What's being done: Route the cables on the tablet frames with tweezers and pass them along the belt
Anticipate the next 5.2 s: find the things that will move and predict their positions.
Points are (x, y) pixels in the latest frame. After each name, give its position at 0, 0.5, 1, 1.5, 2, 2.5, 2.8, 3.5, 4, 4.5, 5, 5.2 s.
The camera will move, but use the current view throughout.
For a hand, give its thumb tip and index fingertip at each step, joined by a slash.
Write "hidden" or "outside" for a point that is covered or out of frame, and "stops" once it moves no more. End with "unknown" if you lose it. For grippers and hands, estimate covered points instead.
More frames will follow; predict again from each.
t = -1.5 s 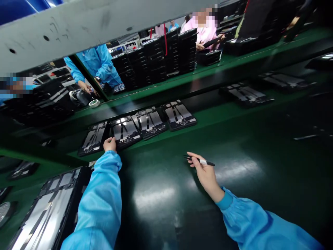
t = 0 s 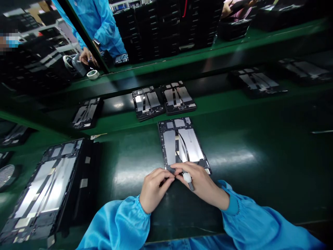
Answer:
black tweezers with white tape: (187, 178) (187, 178) (186, 179) (201, 177) (203, 181) (198, 181) (207, 180) (201, 183) (193, 188) (185, 157) (182, 156) (182, 156)
left hand: (172, 178)/(174, 178) (172, 177)/(173, 178) (164, 184)/(172, 178) (167, 184)/(174, 176) (166, 184)/(174, 176) (166, 185)/(174, 176) (165, 185)/(174, 177) (169, 202)/(178, 197) (172, 208)/(183, 206) (168, 184)/(171, 180) stops
right hand: (178, 175)/(169, 168) (179, 176)/(170, 168) (180, 174)/(170, 167) (190, 175)/(180, 167) (191, 178)/(186, 177) (188, 180)/(182, 178) (195, 176)/(190, 176) (187, 184)/(185, 185) (183, 191)/(186, 195) (174, 161)/(179, 163) (172, 162)/(177, 164) (172, 163)/(177, 165)

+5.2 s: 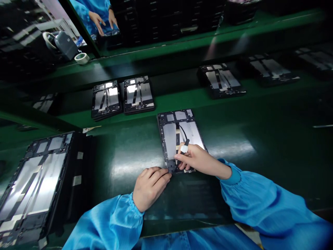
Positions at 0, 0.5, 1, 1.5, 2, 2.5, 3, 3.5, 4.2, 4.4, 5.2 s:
black tweezers with white tape: (183, 151) (199, 153) (199, 155) (197, 155) (206, 147) (207, 142) (204, 138) (224, 139) (221, 167) (228, 169) (191, 177)
black tablet frame with silver panels: (181, 140) (183, 140) (182, 140) (183, 140) (182, 140) (157, 83) (149, 87) stops
black tablet frame with silver panels: (138, 94) (138, 94) (138, 94) (138, 94) (138, 94) (138, 94) (116, 85) (166, 143) (186, 145) (185, 145) (184, 143)
left hand: (168, 179)/(171, 175) (166, 181)/(175, 174) (166, 179)/(176, 172) (169, 178)/(178, 171) (178, 179)/(179, 170) (146, 106)/(143, 97) (108, 95)/(110, 99) (138, 153)/(136, 160) (167, 175)/(166, 157) (172, 182)/(169, 167) (174, 175)/(175, 176)
right hand: (172, 158)/(177, 160) (186, 154)/(190, 159) (187, 157)/(190, 160) (186, 158)/(190, 161) (199, 143)/(200, 149) (201, 137)/(199, 140) (199, 133)/(190, 133) (217, 133)/(205, 127) (207, 169)/(205, 154) (211, 173)/(210, 156) (181, 172)/(173, 168)

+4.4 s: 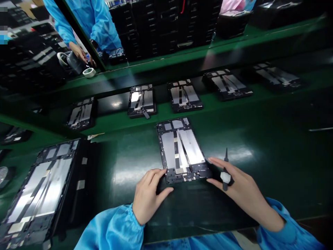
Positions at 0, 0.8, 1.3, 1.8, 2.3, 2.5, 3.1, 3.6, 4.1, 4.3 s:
black tweezers with white tape: (226, 173) (189, 181) (189, 181) (186, 184) (188, 183) (187, 183) (201, 186) (202, 186) (206, 188) (196, 193)
left hand: (172, 187)/(169, 171) (173, 180)/(174, 180) (173, 181)/(175, 179) (165, 186)/(172, 180) (166, 188)/(174, 182) (166, 188)/(175, 181) (167, 187)/(175, 180) (165, 189)/(173, 183) (169, 206)/(179, 202) (173, 215)/(183, 213)
right hand: (209, 177)/(208, 160) (180, 176)/(172, 172) (179, 177)/(171, 171) (181, 178)/(170, 171) (183, 179)/(171, 170) (182, 178)/(171, 168) (189, 183)/(185, 182) (191, 183)/(184, 181) (188, 190)/(187, 191) (185, 196)/(189, 198)

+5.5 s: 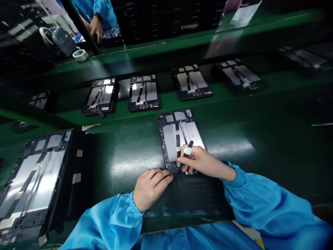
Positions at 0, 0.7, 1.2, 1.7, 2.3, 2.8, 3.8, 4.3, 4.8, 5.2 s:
black tweezers with white tape: (187, 152) (202, 156) (200, 157) (199, 157) (212, 146) (207, 148) (194, 148) (201, 144) (198, 146) (196, 143)
black tablet frame with silver panels: (181, 140) (183, 141) (182, 140) (182, 140) (182, 144) (151, 125) (190, 74) (195, 70) (153, 85) (153, 85)
black tablet frame with silver panels: (144, 92) (144, 92) (144, 92) (144, 92) (144, 92) (144, 92) (144, 92) (144, 92) (101, 88) (112, 90)
left hand: (167, 181)/(172, 177) (168, 182)/(177, 176) (167, 181)/(176, 175) (169, 180)/(180, 172) (169, 171)/(167, 156) (134, 140)/(124, 130) (175, 90)/(165, 86) (174, 87)/(170, 86) (106, 95)/(99, 93) (97, 92)/(91, 91)
right hand: (176, 160)/(180, 161) (189, 158)/(193, 161) (188, 159)/(193, 163) (188, 159)/(192, 163) (205, 143)/(207, 149) (203, 144)/(200, 150) (191, 142)/(187, 147) (198, 137)/(192, 143) (193, 142)/(188, 145) (192, 140)/(182, 140)

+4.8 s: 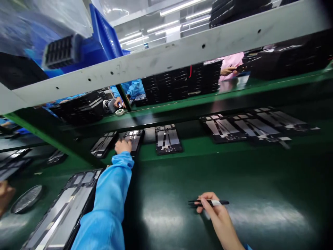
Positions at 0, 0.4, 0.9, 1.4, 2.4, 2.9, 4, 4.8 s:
black tweezers with white tape: (209, 203) (207, 199) (225, 200) (241, 226) (203, 237) (200, 238) (218, 247) outside
black tablet frame with silver panels: (131, 142) (137, 143) (187, 194) (191, 196) (189, 191) (190, 191) (190, 190) (192, 192)
left hand: (132, 141)/(128, 139) (127, 139)/(123, 138) (159, 178)/(156, 171) (174, 236)/(174, 209) (184, 232)/(186, 232) (185, 235)/(186, 238) (176, 241)/(186, 233) (174, 242)/(184, 236)
right hand: (203, 197)/(200, 200) (200, 194)/(193, 192) (217, 192)/(210, 181) (227, 235)/(220, 203) (190, 229)/(183, 220) (192, 234)/(179, 219) (203, 241)/(193, 229) (199, 247)/(192, 243)

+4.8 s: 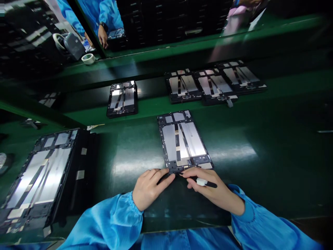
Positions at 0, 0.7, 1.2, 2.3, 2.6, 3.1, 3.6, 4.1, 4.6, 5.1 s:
black tweezers with white tape: (199, 181) (193, 193) (187, 151) (198, 154) (198, 156) (197, 156) (214, 145) (208, 145) (206, 145) (198, 112)
black tablet frame with silver panels: (183, 142) (184, 142) (181, 142) (181, 140) (180, 141) (180, 141) (182, 143) (140, 144) (117, 101) (111, 98)
black tablet frame with silver panels: (183, 85) (183, 85) (183, 85) (183, 85) (183, 85) (183, 85) (183, 85) (183, 85) (183, 85) (143, 78)
left hand: (165, 180)/(174, 174) (172, 213)/(182, 212) (168, 180)/(172, 176) (166, 180)/(175, 174) (166, 179)/(175, 174) (167, 179)/(178, 172) (167, 174)/(172, 165) (124, 164)/(118, 153) (103, 111)/(102, 111) (136, 101)/(137, 103)
right hand: (187, 180)/(181, 178) (182, 195)/(187, 200) (175, 157)/(181, 157) (187, 156)/(191, 160) (187, 158)/(191, 161) (186, 159)/(190, 162) (205, 142)/(206, 146) (205, 143)/(197, 142) (202, 141)/(192, 138) (192, 114)/(194, 106)

